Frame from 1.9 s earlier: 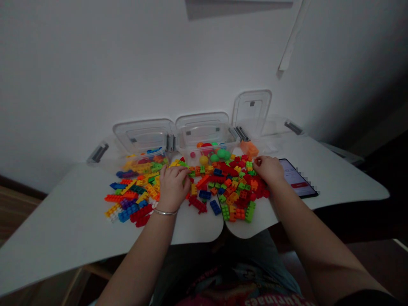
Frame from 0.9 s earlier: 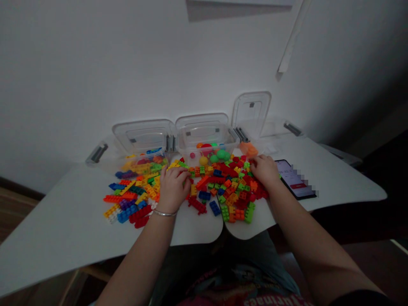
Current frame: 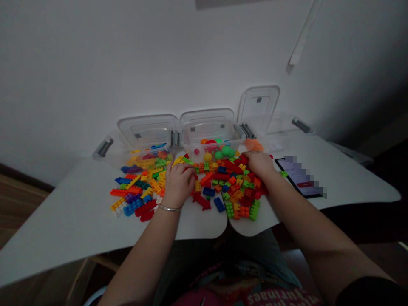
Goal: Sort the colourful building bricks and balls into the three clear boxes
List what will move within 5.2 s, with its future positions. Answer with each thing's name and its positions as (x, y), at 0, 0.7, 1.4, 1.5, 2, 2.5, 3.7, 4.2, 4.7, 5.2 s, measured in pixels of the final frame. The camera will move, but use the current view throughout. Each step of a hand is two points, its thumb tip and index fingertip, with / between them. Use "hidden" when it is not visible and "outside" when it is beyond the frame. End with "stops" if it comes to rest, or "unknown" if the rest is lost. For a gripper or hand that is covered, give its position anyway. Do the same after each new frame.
small red brick: (244, 159) (244, 159) (247, 157) (247, 157) (253, 156) (257, 152) (147, 144) hidden hidden hidden
left hand: (193, 175)/(196, 174) (193, 175)/(197, 174) (193, 175)/(197, 174) (193, 175)/(197, 174) (193, 175)/(196, 174) (192, 172)/(196, 168) (155, 141)/(153, 141) (156, 142)/(158, 146) (158, 149)/(163, 144) (211, 190)/(215, 179)
right hand: (249, 159)/(243, 155) (249, 159)/(244, 157) (250, 158)/(247, 157) (250, 158)/(247, 158) (251, 159)/(252, 157) (248, 154)/(251, 154) (254, 170)/(250, 169) (256, 197)/(250, 192) (254, 194)/(248, 191) (252, 192)/(251, 191)

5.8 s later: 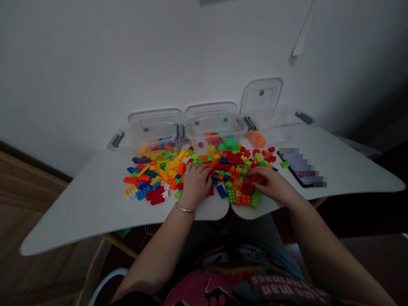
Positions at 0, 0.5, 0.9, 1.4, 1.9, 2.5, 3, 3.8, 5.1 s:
wide red brick piece: (247, 185) (253, 176) (257, 170) (233, 167) (212, 160) (155, 135) (167, 148) stops
left hand: (210, 176)/(214, 170) (209, 176)/(213, 170) (208, 175)/(213, 169) (219, 178)/(218, 165) (205, 163)/(205, 159) (154, 136)/(150, 138) (158, 138)/(158, 132) (249, 212)/(255, 201) (245, 198)/(251, 190)
right hand: (254, 182)/(247, 178) (257, 170)/(253, 165) (260, 162)/(259, 156) (239, 166)/(243, 161) (233, 171)/(236, 163) (247, 175)/(245, 171) (252, 175)/(248, 171) (259, 166)/(253, 164) (262, 185)/(263, 180)

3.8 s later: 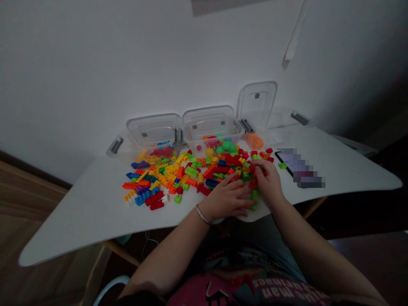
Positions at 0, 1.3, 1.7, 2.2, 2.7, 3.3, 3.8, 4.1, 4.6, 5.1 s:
long red brick: hidden (264, 182) (265, 174) (269, 168) (247, 172) (211, 164) (133, 131) (139, 139) (144, 148) (151, 158)
left hand: (248, 215)/(254, 203) (244, 200)/(250, 192) (244, 201)/(250, 190) (244, 199)/(251, 185) (239, 183)/(240, 168) (207, 170)/(206, 164) (135, 138)/(130, 133) (138, 144)/(141, 142) (155, 148)/(155, 140) (195, 173)/(197, 166)
right hand: (257, 168)/(251, 166) (261, 187)/(261, 181) (265, 178)/(266, 175) (278, 166)/(278, 169) (253, 175)/(251, 172) (246, 180)/(242, 174) (252, 176)/(248, 173) (257, 173)/(253, 171) (262, 177)/(259, 176) (255, 184)/(255, 182)

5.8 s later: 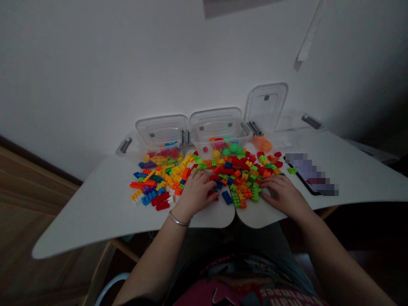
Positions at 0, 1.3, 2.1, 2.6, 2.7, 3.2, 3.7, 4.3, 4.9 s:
small lime green brick: (265, 190) (229, 181) (147, 139) hidden hidden hidden hidden hidden hidden
left hand: (217, 193)/(216, 189) (231, 183)/(232, 178) (150, 140)/(143, 135) (154, 143)/(152, 139) (160, 148)/(160, 142) (199, 172)/(203, 169) (200, 173)/(203, 172) stops
right hand: (262, 193)/(260, 188) (231, 183)/(228, 182) (260, 173)/(257, 171) (264, 172)/(261, 167) (264, 171)/(264, 165) (260, 175)/(257, 169) (276, 166)/(272, 162) (246, 158)/(242, 155) (249, 156)/(242, 155)

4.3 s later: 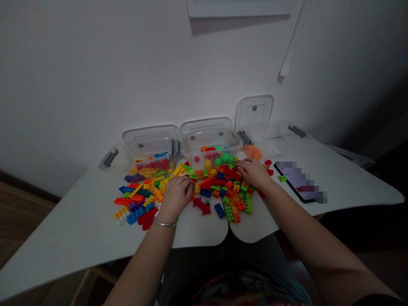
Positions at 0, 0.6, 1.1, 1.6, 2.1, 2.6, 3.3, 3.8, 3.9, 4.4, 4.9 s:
small lime green brick: hidden hidden hidden (238, 162) (239, 160) (212, 183) (131, 145) hidden hidden hidden hidden
left hand: (192, 185)/(194, 185) (191, 186)/(194, 184) (191, 186)/(194, 184) (191, 186)/(192, 180) (191, 184)/(193, 178) (213, 190)/(213, 180) (136, 149)/(129, 144) (145, 154)/(138, 150) (144, 154)/(136, 147) (187, 179)/(189, 173) (186, 180)/(187, 180)
right hand: (239, 168)/(235, 165) (241, 165)/(234, 164) (237, 165)/(241, 163) (237, 165)/(241, 164) (235, 162)/(238, 160) (210, 186)/(215, 184) (242, 172)/(241, 170) (244, 172)/(241, 171) (244, 172)/(242, 170) (241, 167)/(237, 165) (237, 166)/(235, 167)

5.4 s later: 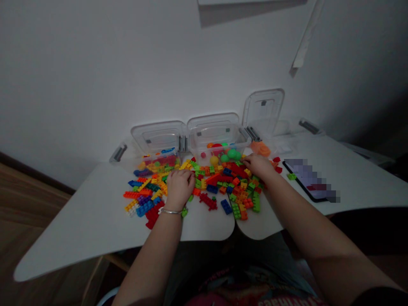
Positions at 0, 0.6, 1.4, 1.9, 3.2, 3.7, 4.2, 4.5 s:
small lime green brick: hidden (242, 162) (241, 157) (214, 177) hidden hidden hidden hidden
left hand: (193, 175)/(194, 177) (193, 175)/(194, 177) (199, 175)/(199, 166) (209, 179)/(209, 176) (169, 159)/(172, 156) (209, 204)/(210, 196) (206, 202)/(208, 197) (207, 199)/(210, 191)
right hand: (243, 162)/(242, 161) (242, 164)/(244, 164) (241, 158)/(241, 158) (220, 181)/(216, 178) (225, 179)/(221, 180) stops

